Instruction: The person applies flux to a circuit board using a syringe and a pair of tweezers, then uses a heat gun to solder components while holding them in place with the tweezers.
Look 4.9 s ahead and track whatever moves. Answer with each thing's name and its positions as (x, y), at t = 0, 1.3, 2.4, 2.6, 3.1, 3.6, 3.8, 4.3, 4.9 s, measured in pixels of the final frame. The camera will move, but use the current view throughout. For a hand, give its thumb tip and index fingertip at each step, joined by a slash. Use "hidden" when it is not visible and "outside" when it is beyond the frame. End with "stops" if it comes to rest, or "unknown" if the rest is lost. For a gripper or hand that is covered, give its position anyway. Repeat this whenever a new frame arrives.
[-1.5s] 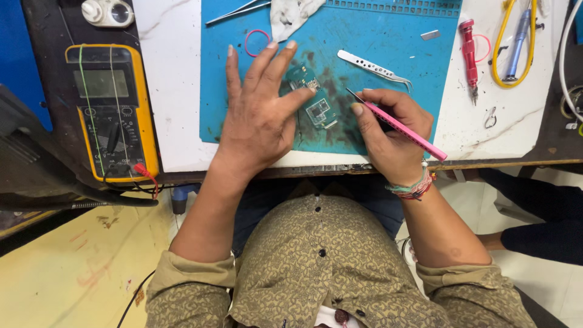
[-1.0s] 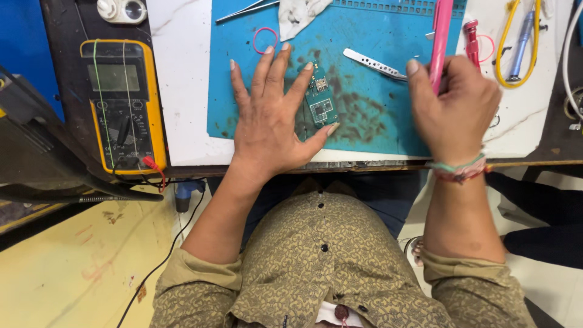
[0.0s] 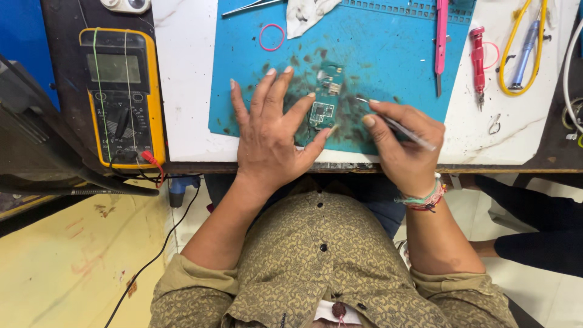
green circuit board: (325, 98) (335, 97) (339, 100) stops
curved-tip metal tweezers: (397, 126) (367, 132) (358, 138) (358, 137) (356, 138) stops
left hand: (329, 132)/(310, 97) (322, 130)/(316, 111) (320, 129)/(317, 105) stops
right hand: (369, 115)/(375, 102) (348, 123)/(350, 114) (341, 127)/(341, 118) (341, 126)/(343, 117) (340, 128)/(341, 119) stops

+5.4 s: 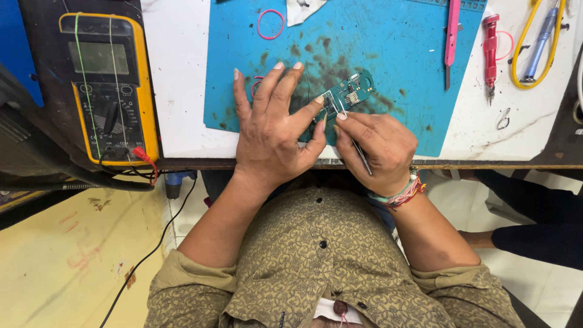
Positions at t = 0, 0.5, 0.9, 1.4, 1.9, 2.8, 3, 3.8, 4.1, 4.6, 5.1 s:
curved-tip metal tweezers: (353, 140) (351, 143) (349, 143) (352, 143) (356, 143) (352, 134) (352, 135) (354, 138) (365, 137) (352, 142) (352, 142)
left hand: (322, 124)/(318, 103) (323, 123)/(320, 103) (323, 124)/(318, 102) (323, 123)/(320, 102) (322, 123)/(320, 101) (322, 124)/(318, 109) (321, 125)/(319, 109) (321, 124)/(319, 110) (322, 127)/(313, 98) (323, 130)/(306, 103) (323, 130)/(307, 104)
right hand: (340, 130)/(340, 116) (339, 132)/(338, 117) (337, 130)/(338, 118) (340, 131)/(340, 118) (344, 133)/(348, 123) (341, 128)/(344, 114) (342, 129)/(343, 113) (341, 130)/(341, 116) (351, 125)/(363, 111) (337, 131)/(340, 121) (337, 129)/(340, 119)

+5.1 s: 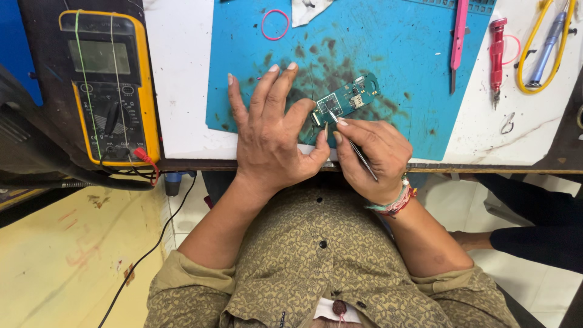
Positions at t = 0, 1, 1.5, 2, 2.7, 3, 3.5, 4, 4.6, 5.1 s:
curved-tip metal tweezers: (353, 146) (367, 147) (364, 147) (362, 149) (365, 155) (368, 153) (357, 155) stops
left hand: (324, 133)/(308, 107) (325, 131)/(307, 105) (326, 131)/(309, 105) (325, 130)/(309, 108) (325, 129)/(309, 107) (323, 130)/(310, 104) (326, 132)/(318, 101) stops
right hand: (338, 133)/(341, 123) (351, 132)/(356, 127) (348, 132)/(353, 126) (348, 135)/(351, 127) (352, 139)/(354, 132) (352, 142)/(360, 131) (344, 147)/(351, 135) stops

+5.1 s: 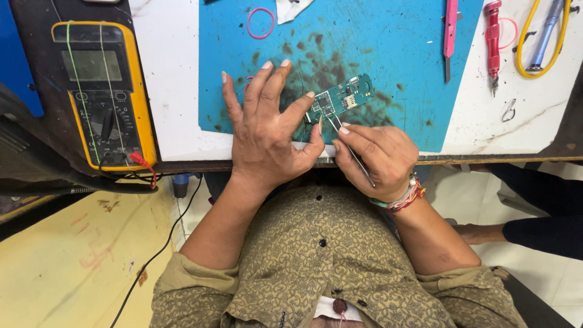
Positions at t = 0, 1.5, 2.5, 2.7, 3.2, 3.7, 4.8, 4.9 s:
green circuit board: (339, 98) (340, 99) (339, 99) (339, 99) (340, 100) (337, 97) (329, 95) (321, 92)
curved-tip metal tweezers: (351, 150) (349, 152) (349, 151) (352, 153) (349, 155) (363, 154) (362, 147) (363, 148)
left hand: (320, 127)/(310, 98) (319, 126)/(311, 99) (320, 126)/(310, 99) (319, 126)/(309, 99) (319, 126)/(311, 99) (322, 127)/(304, 115) (325, 136)/(318, 127) (326, 133)/(317, 125)
right hand: (338, 142)/(343, 131) (337, 145)/(341, 133) (338, 144)/(342, 133) (339, 145)/(343, 134) (337, 146)/(341, 136) (351, 138)/(357, 132) (348, 131)/(350, 121) (348, 131)/(351, 122)

